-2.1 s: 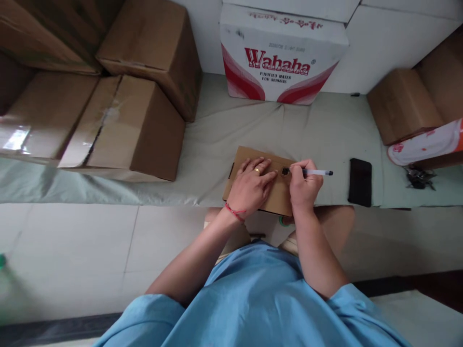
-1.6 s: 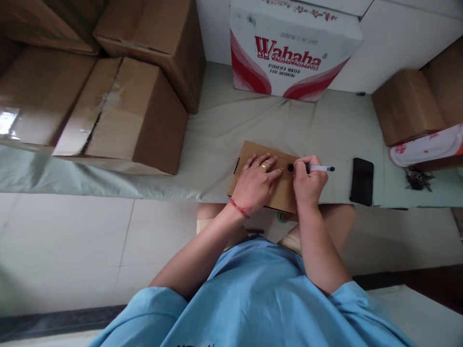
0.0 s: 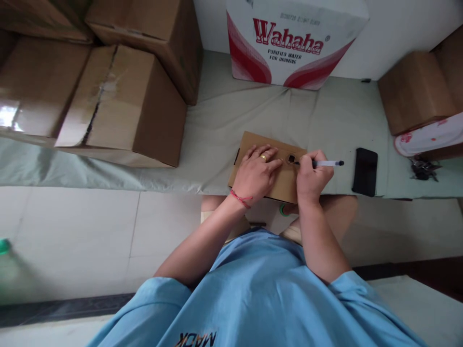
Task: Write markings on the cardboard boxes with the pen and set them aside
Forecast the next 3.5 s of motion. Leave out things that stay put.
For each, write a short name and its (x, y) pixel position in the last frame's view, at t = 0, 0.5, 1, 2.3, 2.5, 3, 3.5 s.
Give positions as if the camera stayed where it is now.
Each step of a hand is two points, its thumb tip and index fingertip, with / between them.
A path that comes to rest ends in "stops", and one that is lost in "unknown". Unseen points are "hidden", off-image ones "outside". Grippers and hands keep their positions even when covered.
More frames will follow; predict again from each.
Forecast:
black smartphone: (365, 172) (365, 172) (365, 169) (307, 181) (302, 183) (357, 181) (388, 175)
left hand: (276, 165)/(283, 162) (274, 165)/(281, 163) (273, 166)/(281, 163) (272, 164)/(278, 159) (271, 166)/(277, 157) (249, 167)/(252, 158) (220, 189)/(221, 184)
right hand: (308, 157)/(304, 163) (330, 171)/(336, 156) (349, 173)/(369, 177) (281, 193)/(314, 180) (277, 192)/(309, 180) (334, 185)/(362, 183) (368, 173)/(393, 172)

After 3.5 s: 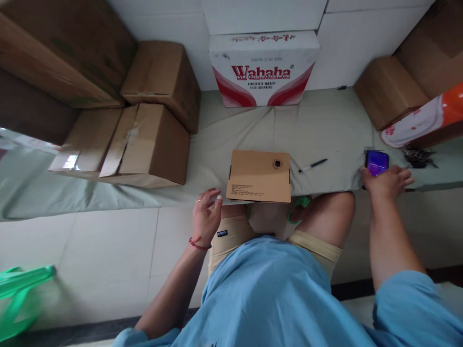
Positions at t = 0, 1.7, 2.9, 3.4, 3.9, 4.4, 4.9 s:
small flat cardboard box: (260, 176) (197, 77) (194, 86) stops
long taped cardboard box: (387, 91) (387, 91) hidden (380, 87) (372, 85) (281, 148) (275, 127)
left hand: (219, 199)/(221, 194) (206, 96)/(191, 105) (236, 138)/(234, 132) (236, 137)/(233, 132) (239, 133)/(235, 131) (242, 121)/(246, 123) (239, 121)/(234, 119)
right hand: (360, 168)/(385, 164) (300, 208)/(295, 212) unknown

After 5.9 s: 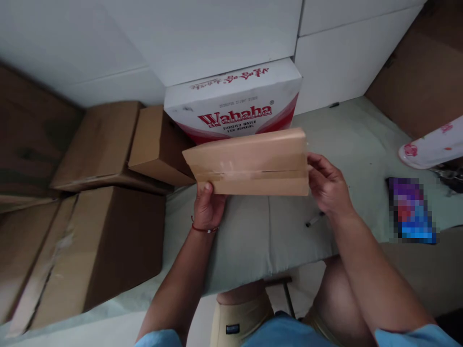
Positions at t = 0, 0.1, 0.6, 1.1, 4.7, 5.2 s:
long taped cardboard box: (250, 165) (258, 168) (255, 187) (262, 176) (253, 188) (260, 251)
left hand: (210, 182)/(213, 169) (223, 192)/(209, 174) (195, 182)/(207, 176) (217, 193)/(220, 178) (178, 193)/(197, 192) (212, 188)/(224, 187)
right hand: (304, 166)/(300, 156) (302, 164)/(299, 165) (307, 164)/(297, 161) (309, 176)/(311, 153) (300, 197)/(298, 188) (282, 314)/(294, 280)

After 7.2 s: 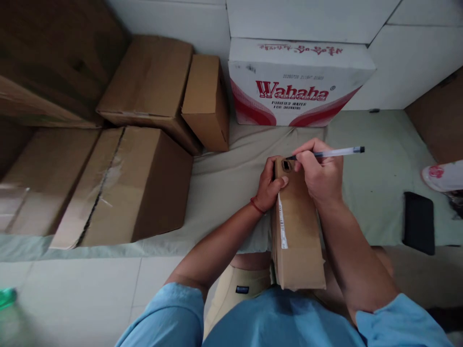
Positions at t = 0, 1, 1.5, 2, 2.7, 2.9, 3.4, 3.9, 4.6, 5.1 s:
right hand: (299, 154)/(294, 158) (298, 155)/(293, 163) (297, 158)/(294, 167) (297, 160)/(295, 172) (305, 155)/(301, 165) (302, 155)/(299, 164) (305, 157)/(302, 167) (304, 156)/(301, 166) (306, 157)/(301, 167) (305, 158)/(303, 169)

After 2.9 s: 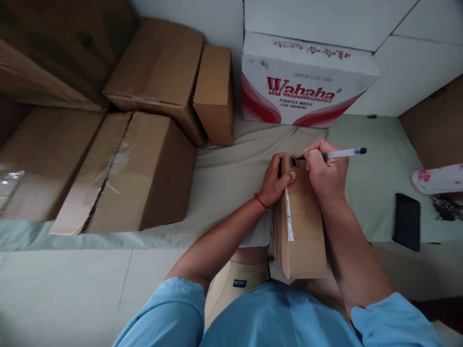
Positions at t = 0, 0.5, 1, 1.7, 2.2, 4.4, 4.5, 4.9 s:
white pen with black cap: (333, 154) (336, 157) (334, 156) (337, 157) (336, 157) (333, 192) stops
black smartphone: (407, 222) (407, 222) (407, 222) (407, 222) (407, 222) (384, 228) (374, 228) (322, 196)
long taped cardboard box: (300, 218) (300, 218) (300, 218) (300, 218) (300, 218) (300, 216) (300, 216) (297, 232)
left hand: (295, 173)/(290, 160) (295, 174)/(290, 159) (295, 173)/(290, 160) (296, 173)/(290, 159) (295, 173)/(290, 160) (291, 172)/(288, 161) (291, 172)/(288, 161) (289, 165)/(288, 159)
right hand: (310, 152)/(307, 161) (313, 155)/(309, 164) (312, 153)/(308, 162) (313, 155)/(309, 164) (312, 156)/(310, 166) (370, 222)/(381, 225) (362, 222)/(371, 219) (297, 200)/(329, 190)

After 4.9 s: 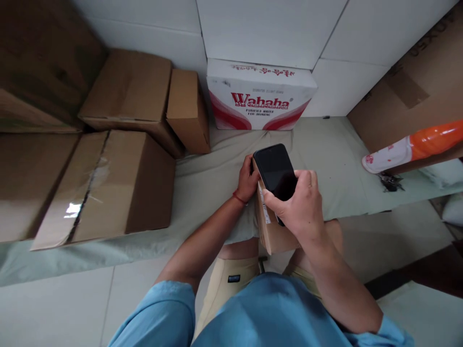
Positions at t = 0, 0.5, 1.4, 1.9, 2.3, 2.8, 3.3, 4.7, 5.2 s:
black smartphone: (277, 179) (296, 181) (330, 189) stops
long taped cardboard box: (275, 220) (276, 214) (277, 205) (280, 206) (284, 205) (352, 149) (355, 138) (359, 123) (359, 123)
right hand: (266, 189)/(290, 177) (283, 186)/(307, 178) (315, 192)/(334, 183) (273, 251)/(306, 217) (293, 240)/(310, 211) (381, 169)/(367, 165) (379, 165)/(358, 162) (361, 149)/(356, 144) (277, 205)/(270, 200)

